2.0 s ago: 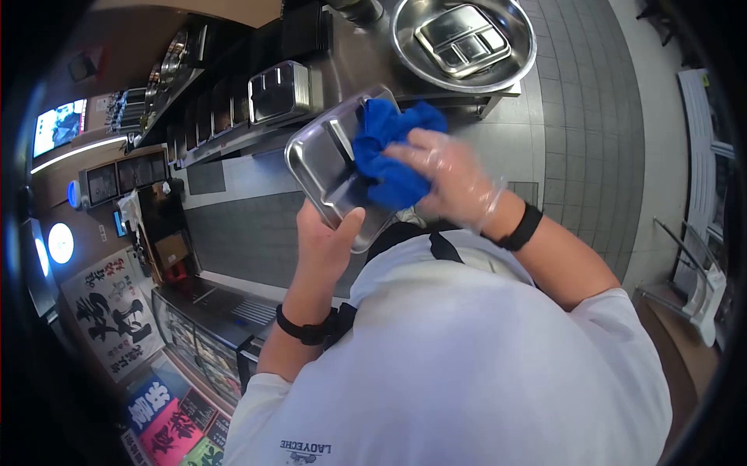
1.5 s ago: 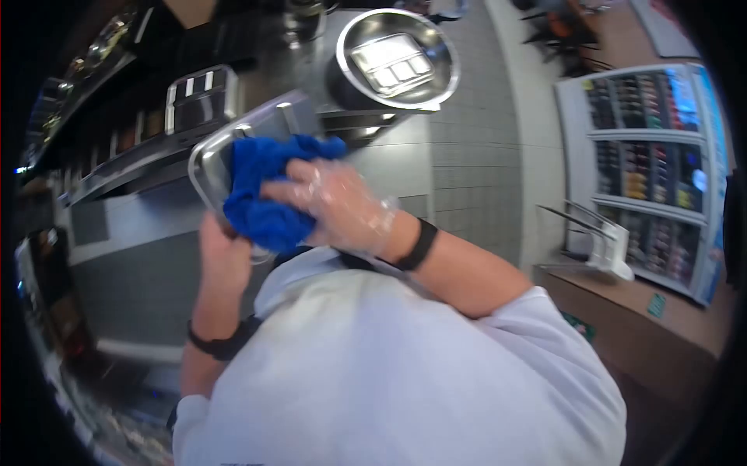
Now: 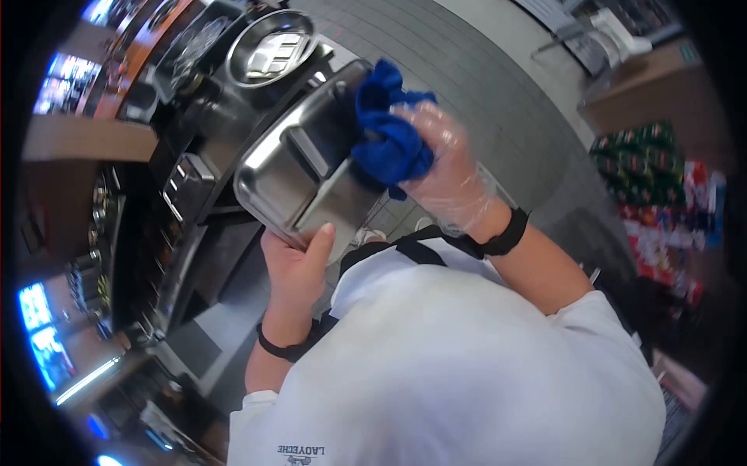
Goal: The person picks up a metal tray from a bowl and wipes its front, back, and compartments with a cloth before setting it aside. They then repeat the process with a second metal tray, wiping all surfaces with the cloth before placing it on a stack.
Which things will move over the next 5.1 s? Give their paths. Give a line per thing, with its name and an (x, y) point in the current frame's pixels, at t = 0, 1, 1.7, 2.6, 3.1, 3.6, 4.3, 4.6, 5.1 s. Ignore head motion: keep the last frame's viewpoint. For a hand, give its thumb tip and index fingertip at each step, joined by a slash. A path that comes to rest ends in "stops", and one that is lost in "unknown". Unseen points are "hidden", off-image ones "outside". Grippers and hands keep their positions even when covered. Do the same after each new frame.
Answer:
metal compartment tray: (321, 161) (379, 195) (222, 194) (254, 84) (296, 53) (262, 95) (169, 278) (172, 287) (175, 250)
blue cloth: (389, 130) (447, 201) (239, 215) (264, 83) outside (269, 10) (174, 253) (180, 324) (205, 217)
left hand: (331, 222)/(319, 205) (377, 258)/(351, 223) (230, 239)/(224, 211) (246, 126)/(249, 96) (296, 82)/(286, 59) (276, 122)/(258, 111) (184, 318)/(162, 291) (180, 326)/(167, 305) (166, 304)/(169, 278)
right hand: (380, 156)/(385, 118) (443, 222)/(453, 182) (263, 236)/(225, 209) (280, 101)/(249, 71) (309, 23)/outside (282, 35)/(260, 9) (218, 258)/(172, 250) (224, 326)/(187, 332) (196, 219)/(187, 195)

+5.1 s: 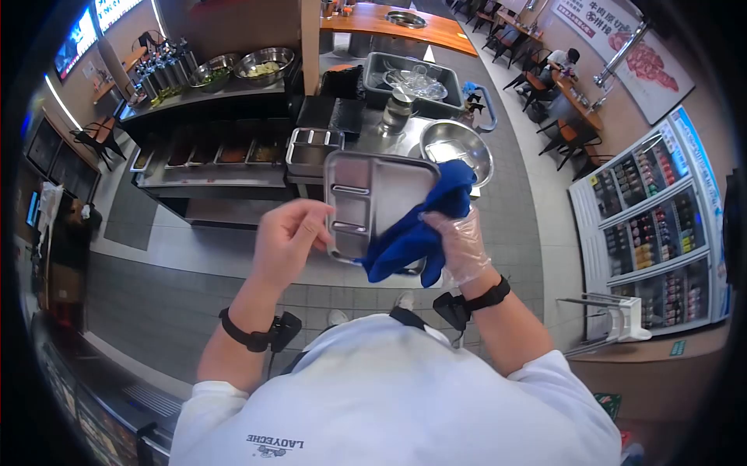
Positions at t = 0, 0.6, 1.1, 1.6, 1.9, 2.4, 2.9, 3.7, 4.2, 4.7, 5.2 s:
metal compartment tray: (381, 212) (445, 264) (495, 271) (518, 262) (526, 260) (474, 261) (406, 242) (345, 215) (377, 169) (424, 145) (442, 125)
blue cloth: (423, 227) (508, 213) (497, 237) (529, 232) (521, 235) (509, 222) (433, 218) (369, 260) (409, 215) (463, 193) (444, 172)
left hand: (327, 224)/(334, 211) (410, 240)/(429, 250) (495, 244)/(472, 243) (527, 249)/(492, 246) (538, 256)/(501, 243) (453, 241)/(441, 246) (367, 227)/(363, 235) (305, 210)/(305, 218) (356, 166)/(327, 183) (417, 135)/(399, 142) (454, 138)/(417, 137)
right hand: (419, 221)/(425, 202) (500, 230)/(500, 211) (496, 269)/(502, 239) (532, 253)/(534, 224) (518, 267)/(526, 228) (507, 247)/(511, 222) (435, 262)/(425, 238) (382, 288)/(362, 266) (430, 241)/(404, 218) (479, 218)/(459, 186) (464, 204)/(444, 159)

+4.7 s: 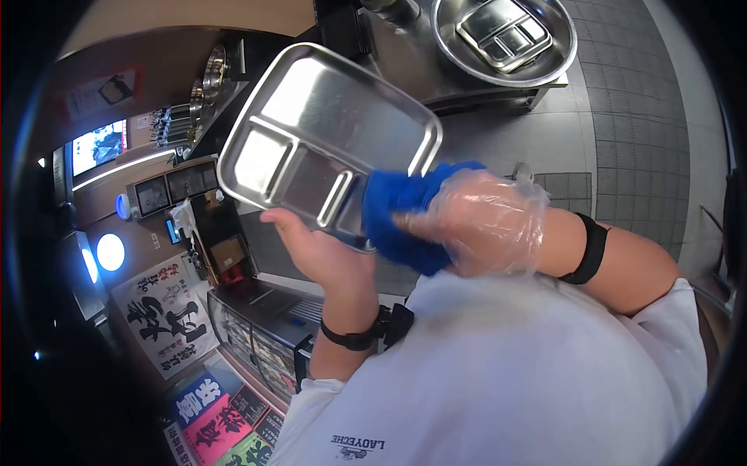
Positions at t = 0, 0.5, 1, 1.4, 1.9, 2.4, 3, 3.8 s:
metal compartment tray: (330, 143) (308, 129) (268, 165) (260, 186) (308, 211) (412, 203) (482, 237) (426, 300)
blue cloth: (406, 216) (348, 206) (294, 180) (266, 178) (308, 190) (465, 252) (535, 233) (453, 301)
left hand: (258, 215)/(287, 178) (271, 228)/(285, 178) (241, 206)/(259, 176) (233, 203)/(257, 179) (273, 206)/(301, 185) (338, 182)/(370, 168) (424, 212)/(450, 199) (360, 292)/(396, 274)
right hand: (445, 252)/(388, 214) (413, 232)/(339, 187) (327, 211)/(284, 171) (291, 199)/(262, 164) (331, 203)/(292, 172) (479, 271)/(429, 252) (550, 262)/(515, 241) (482, 309)/(431, 286)

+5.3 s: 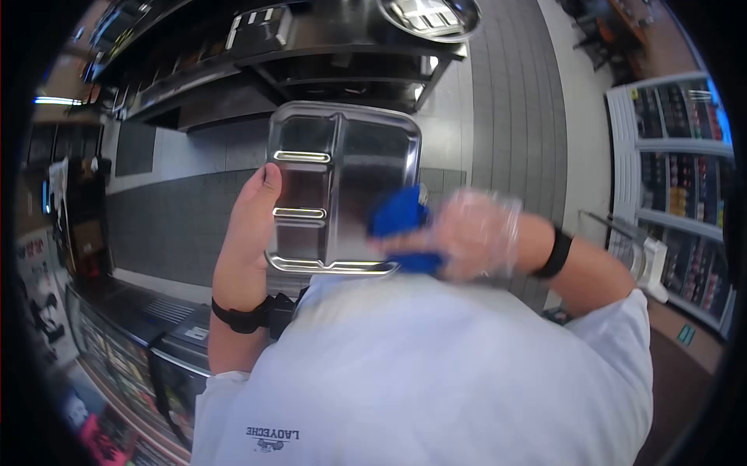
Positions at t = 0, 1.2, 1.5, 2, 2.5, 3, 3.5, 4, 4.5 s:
metal compartment tray: (342, 188) (405, 89) (367, 54) (335, 45) (352, 31) (427, 40) (449, 29) (402, 12) (345, 24)
blue cloth: (405, 227) (464, 110) (416, 73) (358, 81) (419, 42) (458, 88) (476, 58) outside (348, 5)
left hand: (273, 160)/(304, 161) (351, 50)/(370, 63) (318, 25)/(342, 34) (297, 20)/(322, 30) (319, 6)/(344, 17) (392, 8)/(411, 24) outside/(431, 19) outside/(363, 8) (311, 14)/(325, 15)
right hand: (445, 247)/(381, 226) (486, 132)/(459, 100) (443, 104)/(407, 67) (380, 103)/(342, 66) (434, 79)/(408, 39) (492, 115)/(454, 83) (510, 67)/(473, 48) unknown

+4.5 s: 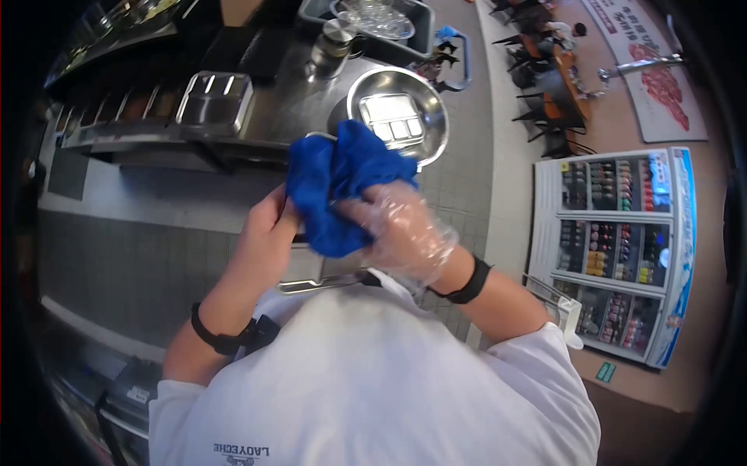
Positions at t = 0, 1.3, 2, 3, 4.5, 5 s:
metal compartment tray: (336, 219) (417, 270) (401, 248) (412, 149) (436, 171) (351, 179)
blue cloth: (341, 186) (463, 255) (409, 229) (424, 157) (435, 211) (365, 146)
left hand: (300, 199)/(311, 186) (409, 245)/(404, 241) (383, 217)/(385, 216) (395, 116)/(385, 129) (410, 138)/(412, 161) (306, 144)/(313, 152)
right hand: (359, 236)/(338, 199) (433, 300)/(480, 254) (391, 278)/(411, 231) (425, 190)/(431, 159) (450, 221)/(441, 200) (374, 192)/(362, 158)

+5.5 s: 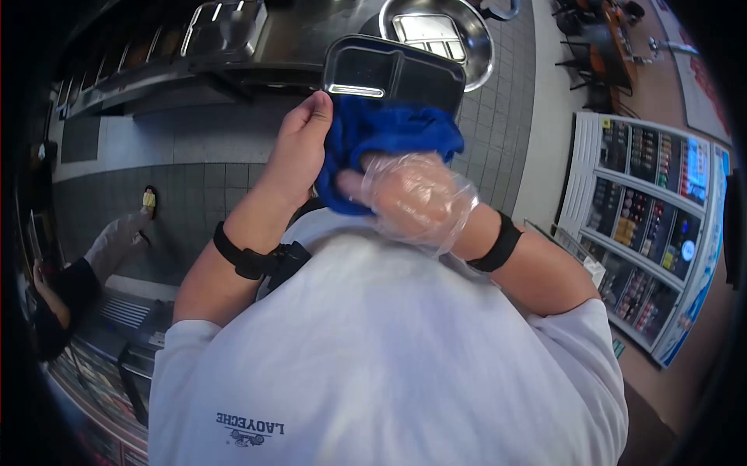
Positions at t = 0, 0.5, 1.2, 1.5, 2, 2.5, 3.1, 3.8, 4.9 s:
metal compartment tray: (388, 116) (477, 162) (516, 226) (507, 230) (475, 193) (406, 145) (360, 104) (354, 115) (423, 46)
blue cloth: (379, 146) (476, 172) (519, 248) (554, 239) (472, 250) (416, 174) (392, 82) (376, 134) (450, 95)
left hand: (325, 91)/(352, 100) (454, 134)/(447, 147) (512, 198)/(504, 198) (507, 205)/(498, 198) (449, 163)/(455, 168) (367, 110)/(383, 122) (317, 65)/(334, 92) (314, 78)/(333, 99) (408, 3)/(401, 23)
right hand: (382, 191)/(363, 165) (466, 210)/(476, 186) (512, 276)/(518, 262) (524, 278)/(566, 229) (486, 266)/(481, 225) (425, 203)/(427, 166) (391, 129)/(397, 93) (392, 173)/(370, 129) (464, 132)/(447, 95)

